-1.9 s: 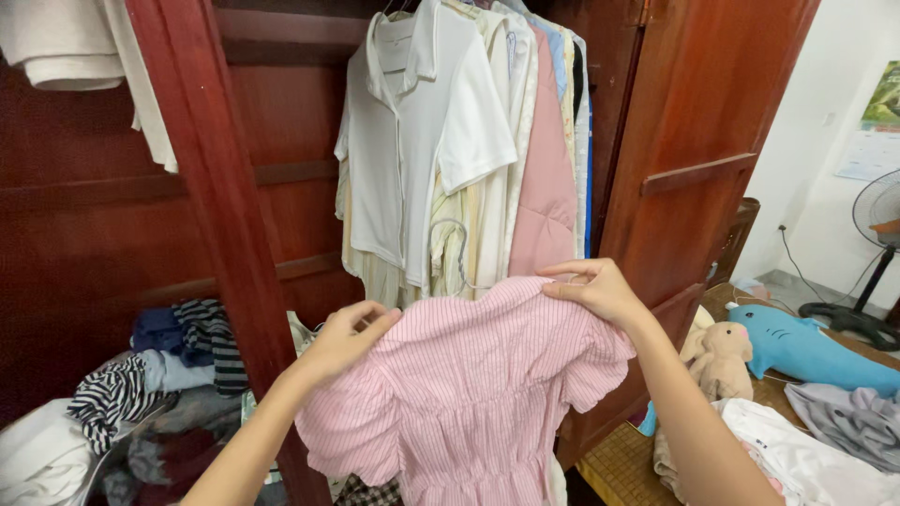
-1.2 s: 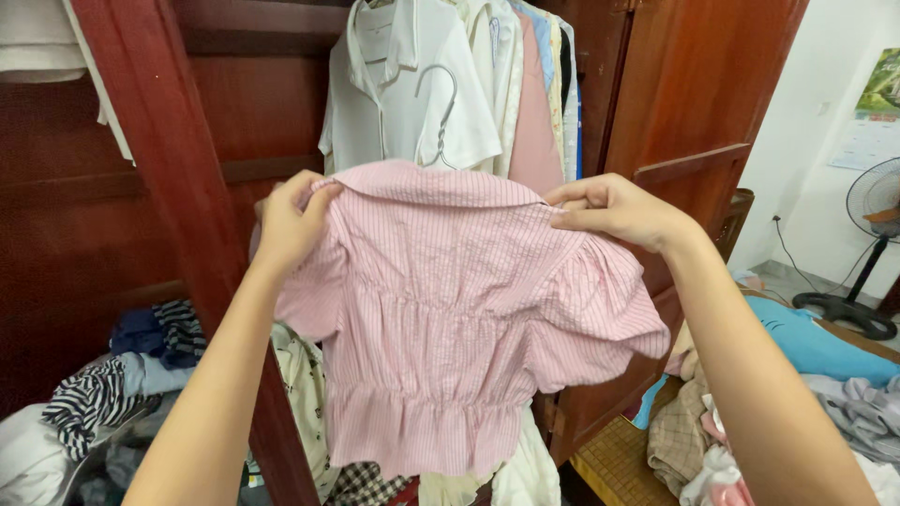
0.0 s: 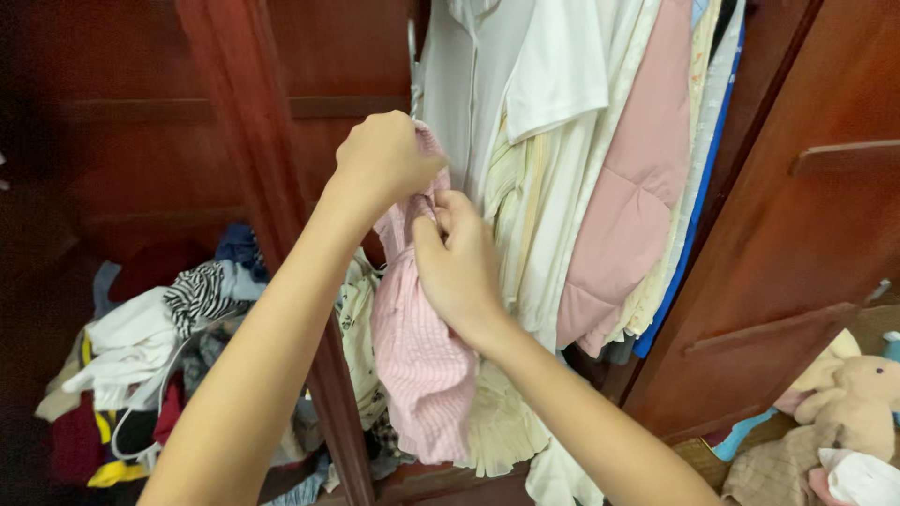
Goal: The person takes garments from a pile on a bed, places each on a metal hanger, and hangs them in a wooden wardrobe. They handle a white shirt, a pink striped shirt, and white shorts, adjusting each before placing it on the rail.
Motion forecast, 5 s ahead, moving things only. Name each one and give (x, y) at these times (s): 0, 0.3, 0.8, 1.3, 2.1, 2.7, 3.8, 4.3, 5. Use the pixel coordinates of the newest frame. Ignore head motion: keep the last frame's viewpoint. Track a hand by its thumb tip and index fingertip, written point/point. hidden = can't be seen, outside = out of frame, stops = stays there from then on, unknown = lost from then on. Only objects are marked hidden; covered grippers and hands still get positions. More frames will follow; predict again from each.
pink striped shirt: (422, 330) (359, 379) (347, 423) (360, 416) (453, 424) (480, 445) (499, 446) (497, 413) (480, 394)
metal wire hanger: (415, 101) (430, 184) (417, 246) (389, 232) (473, 268) (480, 281) (514, 283) (514, 244) (510, 226)
left hand: (437, 160)/(406, 158) (402, 219)/(394, 227) (371, 283)/(362, 294) (339, 259)/(332, 243) (433, 384)/(458, 364) (475, 387)/(477, 371) (474, 373)/(476, 337) (474, 328)/(474, 262) (466, 295)/(450, 256)
right hand: (424, 216)/(424, 197) (487, 192)/(485, 163) (442, 269)/(440, 232) (449, 266)/(464, 272) (535, 276)/(528, 292) (554, 304)/(542, 308) (570, 318)/(567, 305) (567, 281)/(571, 272) (535, 328)/(535, 283)

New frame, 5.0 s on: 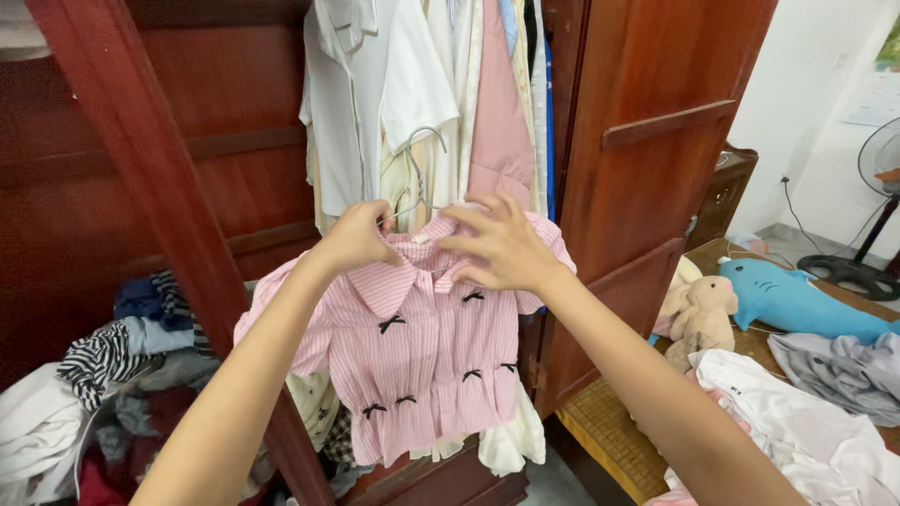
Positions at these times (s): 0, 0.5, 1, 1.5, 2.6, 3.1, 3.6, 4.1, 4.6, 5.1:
pink striped shirt: (422, 337) (427, 338) (445, 320) (422, 285) (180, 202) (278, 140) (309, 80) (323, 83) (331, 77) (328, 76)
metal wire hanger: (420, 201) (414, 198) (423, 156) (397, 157) (191, 3) outside outside outside outside outside
left hand: (397, 265)/(379, 235) (398, 270)/(372, 236) (394, 232)/(376, 193) (382, 210)/(355, 194) (251, 24)/(251, 44) outside outside outside outside outside
right hand: (453, 274)/(447, 240) (437, 249)/(452, 224) (425, 132)/(421, 134) (386, 96)/(386, 101) (305, 17)/(310, 31) outside outside outside outside outside

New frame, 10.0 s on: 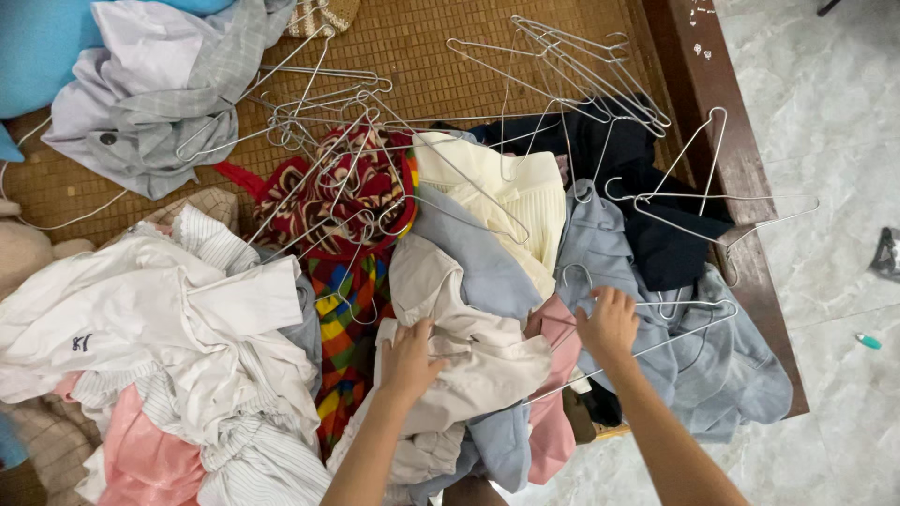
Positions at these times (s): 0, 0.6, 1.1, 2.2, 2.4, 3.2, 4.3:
white button-up shirt: (457, 344) (454, 346) (447, 383) outside outside outside hidden
metal wire hanger: (607, 309) (641, 323) (627, 293) (539, 366) (508, 476) hidden hidden
left hand: (449, 364)/(432, 322) (422, 302)/(410, 304) (379, 347)/(375, 380) outside outside unknown
right hand: (579, 311)/(597, 293) (591, 319)/(628, 319) (548, 306)/(613, 331) (516, 364)/(533, 406) (491, 458)/(505, 456) outside unknown

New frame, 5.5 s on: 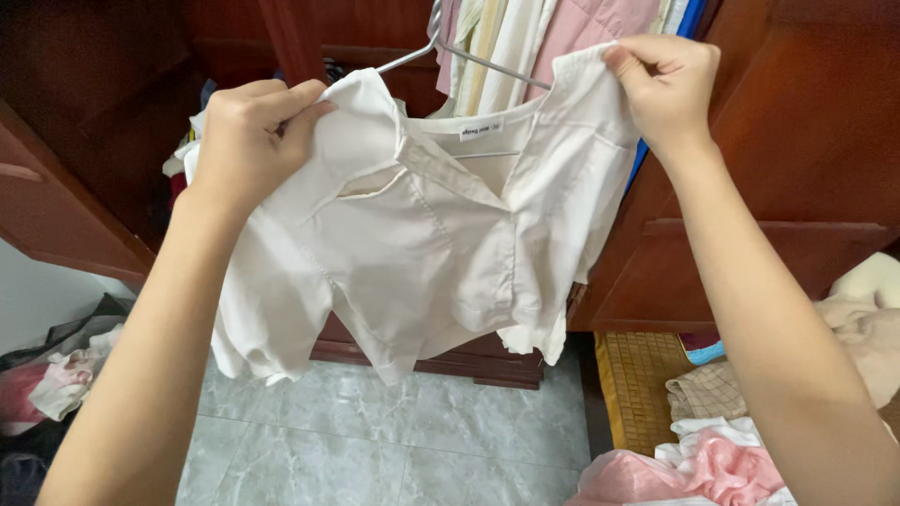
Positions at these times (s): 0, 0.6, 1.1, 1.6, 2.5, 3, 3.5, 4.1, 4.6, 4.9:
white button-up shirt: (429, 232) (443, 189) (449, 186) (424, 201) (468, 222) (456, 202) (473, 232) (438, 268) (464, 260) (441, 248)
metal wire hanger: (436, 46) outside outside outside (444, 58) (440, 37) (460, 60) (411, 135) (424, 139) (436, 111)
left hand: (326, 106)/(322, 93) (315, 43)/(309, 32) (310, 86)/(273, 108) (277, 63)/(240, 94) (386, 146)/(360, 72) (491, 250)/(482, 221) (432, 210)/(424, 167) (382, 164)/(379, 158) (407, 175)/(361, 193) (410, 139)/(380, 160)
right hand: (603, 44)/(603, 47) (578, 40)/(599, 50) (607, 27)/(616, 33) (586, 65)/(594, 90) (615, 90)/(618, 93) (608, 87)/(614, 92) (618, 101)/(619, 103) (572, 146)/(574, 145) (591, 133)/(602, 126) (596, 130)/(588, 132)

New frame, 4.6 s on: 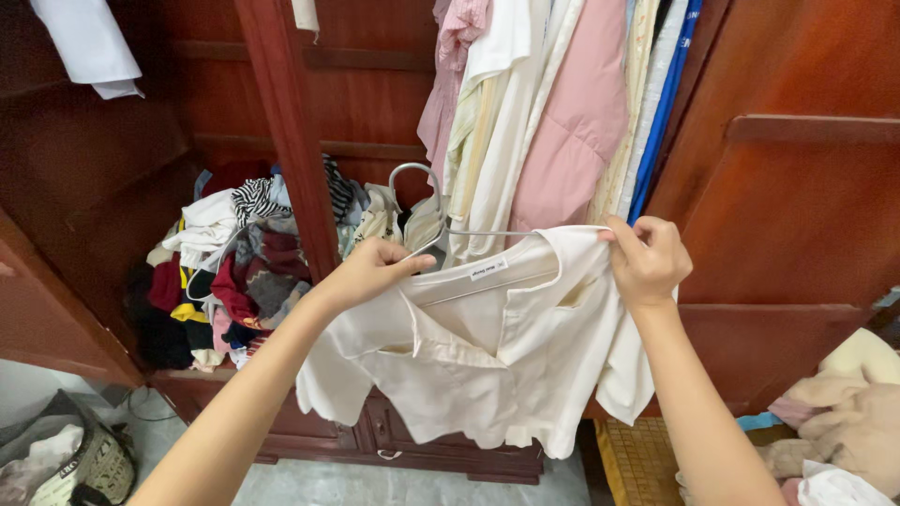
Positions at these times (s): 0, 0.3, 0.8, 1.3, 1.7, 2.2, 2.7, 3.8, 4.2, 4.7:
white button-up shirt: (485, 344) (463, 333) (491, 332) (505, 237) (474, 149) (459, 64) (463, 49) (461, 130) (398, 77) (372, 85)
metal wire hanger: (444, 231) (457, 208) (509, 177) (479, 67) outside outside outside hidden hidden hidden
left hand: (429, 263)/(384, 280) (433, 231)/(402, 249) (395, 246)/(382, 259) (395, 126)/(398, 137) (387, 27)/(386, 26) outside outside (397, 39)/(419, 31) (386, 87)/(383, 58) (394, 128)/(369, 81)
right hand: (599, 222)/(609, 217) (606, 223)/(598, 225) (642, 209)/(642, 209) (580, 110)/(587, 109) outside outside outside unknown

